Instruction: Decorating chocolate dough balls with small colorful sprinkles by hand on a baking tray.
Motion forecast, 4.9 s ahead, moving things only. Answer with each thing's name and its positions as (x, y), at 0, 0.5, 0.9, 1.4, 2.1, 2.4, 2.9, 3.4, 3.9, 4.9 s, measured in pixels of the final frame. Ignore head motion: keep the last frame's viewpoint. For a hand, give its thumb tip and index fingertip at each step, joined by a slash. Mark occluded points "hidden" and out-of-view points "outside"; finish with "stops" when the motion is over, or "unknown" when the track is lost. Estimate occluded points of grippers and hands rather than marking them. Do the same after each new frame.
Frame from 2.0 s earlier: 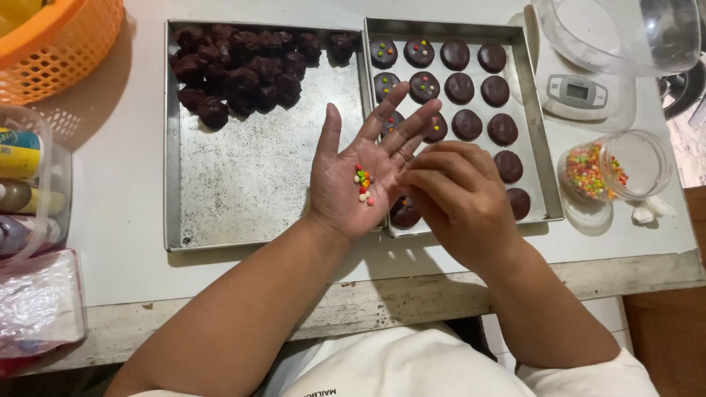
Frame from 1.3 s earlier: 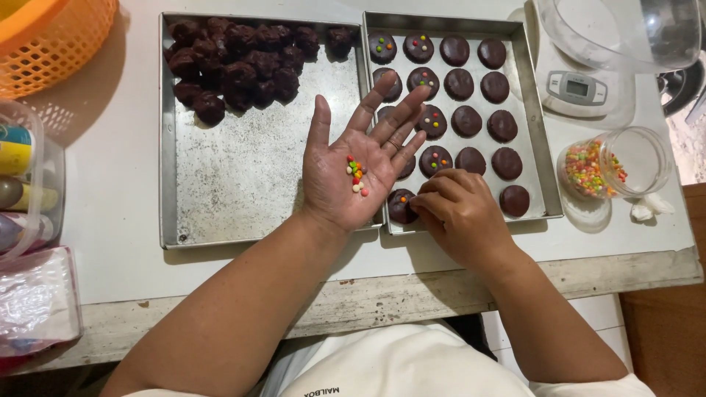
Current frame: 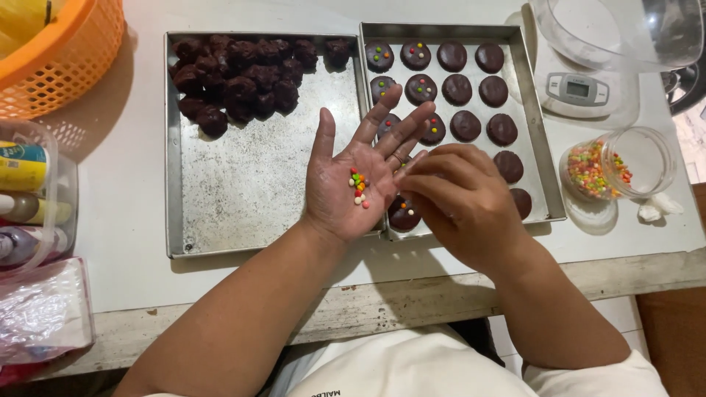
handful of colorful sprinkles: (359, 186) (358, 187) (360, 187) (356, 186) (355, 183) (355, 183) (356, 183) (339, 176) (345, 182) (377, 209)
left hand: (326, 108)/(398, 90) (323, 109)/(397, 91) (326, 110)/(397, 94) (324, 110)/(393, 92) (323, 107)/(391, 90) (323, 108)/(392, 92) (324, 107)/(394, 90) (295, 102)/(365, 72) (304, 105)/(377, 80) (366, 126)/(438, 124)
right hand: (404, 188)/(402, 183) (369, 202)/(371, 201) (365, 204)/(372, 203) (416, 190)/(422, 186) (402, 215)/(406, 216) (422, 217)/(408, 215) (421, 221)/(404, 220) (635, 125)/(653, 101) (470, 127)/(474, 121) (395, 185)/(387, 183)

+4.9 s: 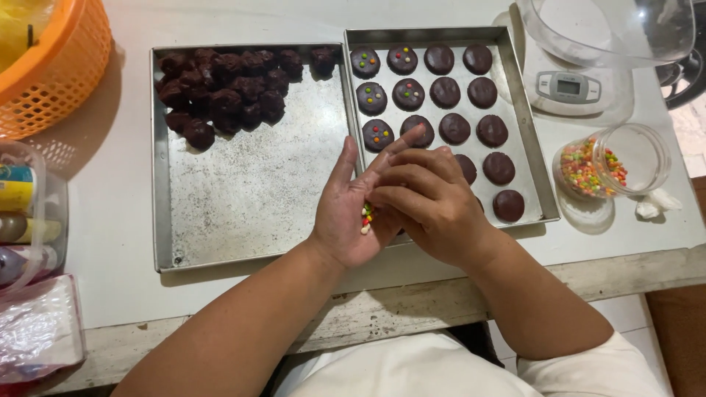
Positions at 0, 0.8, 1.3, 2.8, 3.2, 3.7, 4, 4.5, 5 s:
handful of colorful sprinkles: (366, 217) (342, 198) (341, 196) (365, 214) (349, 203) (348, 203) (348, 203) (349, 204) (355, 206)
left hand: (352, 135)/(425, 130) (310, 122)/(376, 104) (306, 123)/(372, 102) (337, 134)/(413, 122) (318, 128)/(383, 108) (318, 128)/(382, 109) (319, 127)/(383, 106) (321, 128)/(385, 109) (329, 131)/(396, 115)
right hand: (382, 193)/(374, 192) (435, 208)/(434, 206) (453, 211)/(435, 207) (381, 209)/(387, 200) (452, 213)/(455, 208) (449, 216)/(447, 215) (459, 218)/(455, 210) (468, 221)/(445, 216) (442, 214)/(432, 204)

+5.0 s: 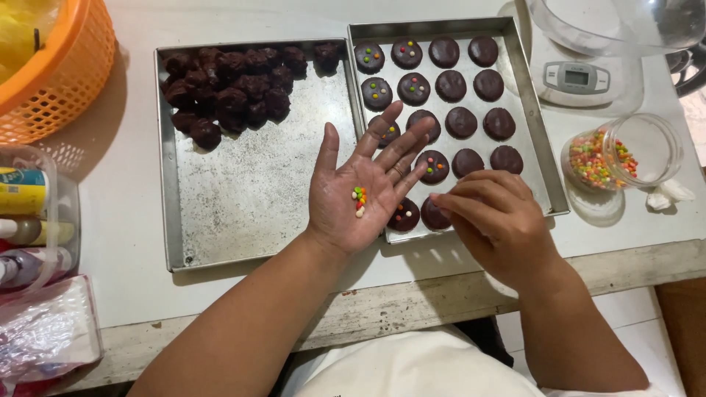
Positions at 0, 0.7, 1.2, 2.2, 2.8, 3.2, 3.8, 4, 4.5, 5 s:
handful of colorful sprinkles: (360, 200) (365, 201) (353, 196) (355, 197) (354, 196) (354, 196) (359, 199) (359, 199) (357, 196) (346, 189)
red sprinkle: hidden hidden (368, 210) (370, 211) (369, 209) (369, 211) (373, 214) (374, 216) (376, 230) (490, 61)
left hand: (332, 125)/(399, 107) (328, 124)/(403, 108) (315, 120)/(382, 98) (317, 122)/(382, 99) (316, 121)/(381, 98) (317, 122)/(382, 99) (323, 123)/(391, 103) (321, 123)/(391, 100) (323, 123)/(389, 102) (305, 119)/(368, 94)
right hand: (447, 206)/(437, 196) (395, 219)/(391, 208) (445, 213)/(440, 211) (438, 211)/(444, 211) (492, 216)/(451, 219) (498, 214)/(446, 211) (398, 213)/(392, 207) (390, 206)/(386, 200) (383, 225)/(385, 220) (489, 65)/(494, 61)

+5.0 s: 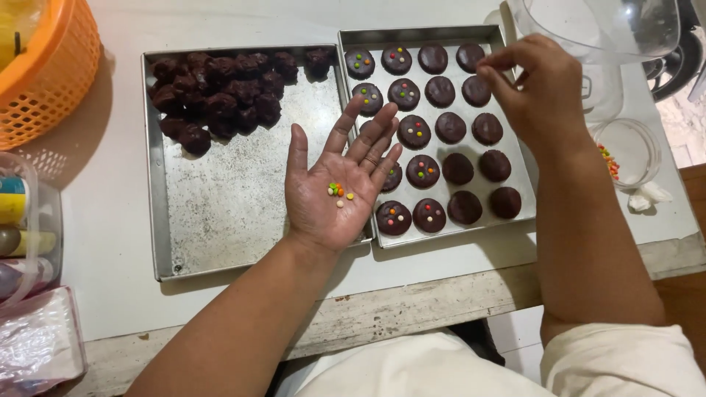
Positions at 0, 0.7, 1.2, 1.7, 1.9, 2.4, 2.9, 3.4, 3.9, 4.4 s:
red sprinkle: (479, 66) (436, 48) (438, 48) (436, 47) (430, 48) stops
right hand: (477, 70)/(483, 66) (448, 46)/(442, 48) (460, 47)/(442, 44) (458, 47)/(438, 44) (446, 34)/(431, 30) (354, 192)/(352, 190) (346, 188)/(352, 190) (434, 34)/(441, 31) (434, 49)/(439, 50) (441, 51)/(439, 46)

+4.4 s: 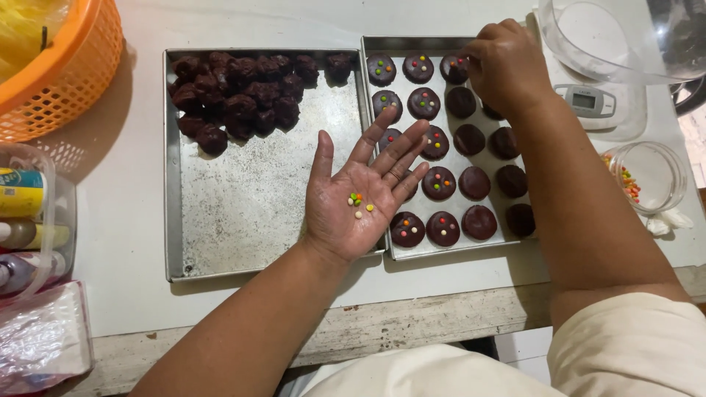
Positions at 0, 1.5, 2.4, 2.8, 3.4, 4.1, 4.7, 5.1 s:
left hand: (326, 129)/(394, 110) (328, 127)/(401, 111) (333, 128)/(406, 112) (341, 131)/(411, 118) (330, 134)/(395, 116) (313, 130)/(378, 107) stops
right hand: (463, 61)/(462, 56) (373, 194)/(361, 197) (364, 183)/(363, 186) (376, 189)/(366, 186) (406, 124)/(415, 118) (467, 67)/(471, 65) (479, 72)/(462, 66) (478, 75)/(460, 70)

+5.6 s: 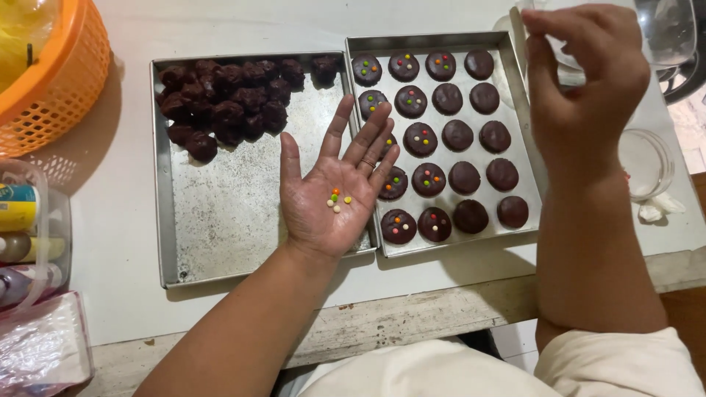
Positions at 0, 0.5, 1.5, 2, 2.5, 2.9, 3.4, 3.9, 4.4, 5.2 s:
handful of colorful sprinkles: (336, 200) (355, 213) (364, 217) (349, 208) (347, 205) (348, 206) stops
left hand: (285, 131)/(349, 98) (314, 135)/(388, 111) (333, 136)/(407, 122) (309, 133)/(375, 108) (307, 131)/(371, 106) (308, 132)/(373, 108) (310, 130)/(375, 108) (311, 133)/(374, 109) (316, 129)/(384, 111) (312, 131)/(378, 109)
right hand: (536, 28)/(526, 19) (387, 188)/(382, 179) (368, 203)/(369, 195) (472, 77)/(480, 72) (464, 88)/(464, 85) (453, 88)/(459, 87) (465, 97)/(449, 87) (462, 77)/(455, 68) (376, 175)/(370, 169) (414, 123)/(419, 121)

